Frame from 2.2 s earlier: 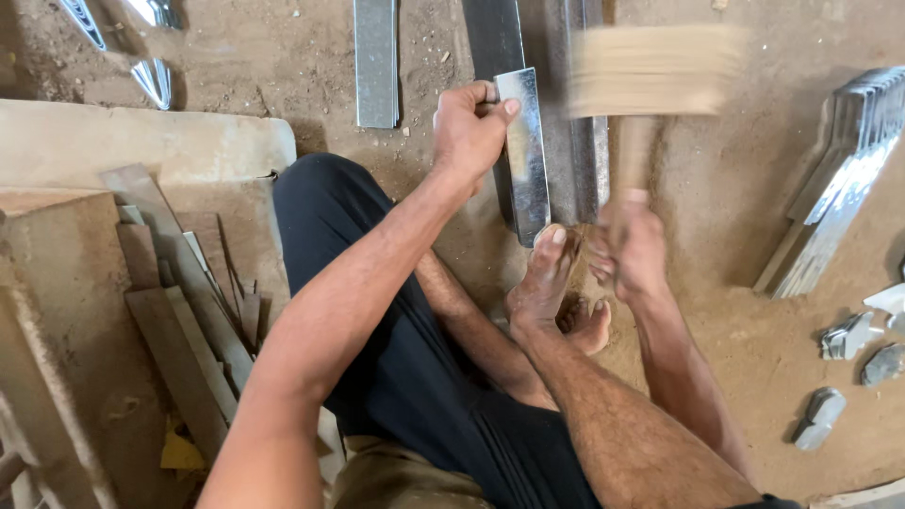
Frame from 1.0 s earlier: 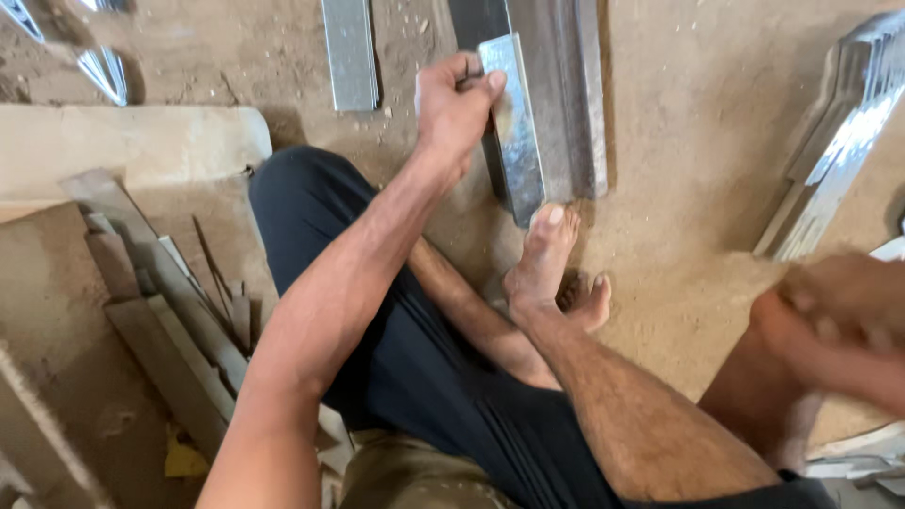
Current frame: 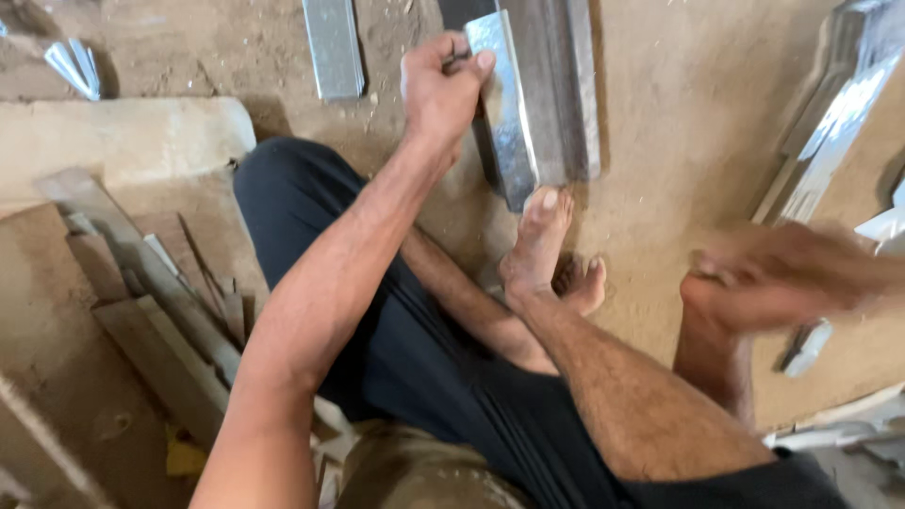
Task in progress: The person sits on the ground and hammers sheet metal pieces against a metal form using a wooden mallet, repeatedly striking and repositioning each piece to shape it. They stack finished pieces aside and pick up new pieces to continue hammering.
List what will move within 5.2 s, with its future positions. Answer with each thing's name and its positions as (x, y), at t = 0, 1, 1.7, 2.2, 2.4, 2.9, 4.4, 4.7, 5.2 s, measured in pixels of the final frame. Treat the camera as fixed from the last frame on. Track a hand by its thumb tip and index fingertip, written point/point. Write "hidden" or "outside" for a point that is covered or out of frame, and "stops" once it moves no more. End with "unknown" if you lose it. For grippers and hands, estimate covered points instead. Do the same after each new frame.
wooden mallet: (874, 271) (844, 190) (680, 32) (706, 42) (809, 248) (704, 67) (665, 85) (644, 104) (700, 100)
shiny sheet metal strip: (505, 110) (504, 111) (491, 104) (476, 60) (481, 68) (483, 58) outside outside (488, 10)
left hand: (488, 55)/(485, 57) (490, 55)/(486, 56) (500, 123)/(497, 110) (481, 77)/(473, 70) (483, 71)/(476, 66) (488, 70)/(478, 68) outside outside outside
right hand: (757, 244)/(711, 240) (719, 175)/(675, 182) (665, 166)/(636, 199) (656, 165)/(639, 188) (726, 228)/(679, 224) (655, 199)/(648, 212) (609, 134)/(662, 102) (626, 191)/(632, 173) (641, 213)/(664, 198)

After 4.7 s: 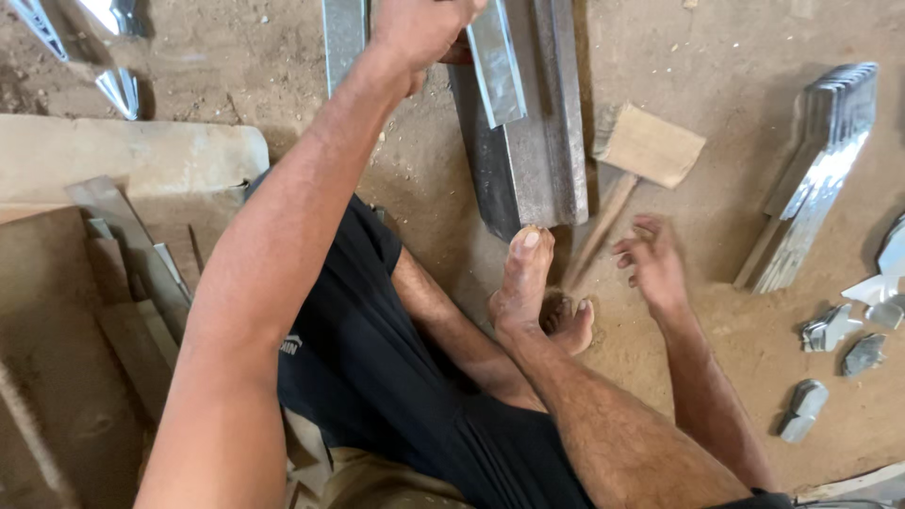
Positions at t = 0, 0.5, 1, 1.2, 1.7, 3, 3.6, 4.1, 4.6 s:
wooden mallet: (641, 160) (689, 159) (658, 168) (783, 238) (635, 169) (545, 72) (882, 338) (863, 450) (600, 199)
shiny sheet metal strip: (493, 49) (495, 69) (501, 67) (503, 69) (511, 135) (520, 140) (515, 133) (517, 136) (516, 143)
left hand: (478, 10)/(475, 8) (487, 11)/(482, 23) (491, 11)/(481, 36) (495, 26)/(486, 22) (509, 134)/(494, 127) (513, 125)/(499, 123) (500, 51)/(486, 56) (501, 53)/(481, 63) (502, 53)/(481, 62)
right hand: (623, 240)/(629, 223) (634, 261)/(657, 248) (614, 268)/(612, 279) (635, 297)/(632, 296) (606, 270)/(600, 282) (608, 206)/(631, 216) (794, 344)/(766, 321) (819, 432)/(782, 394) (606, 278)/(618, 276)

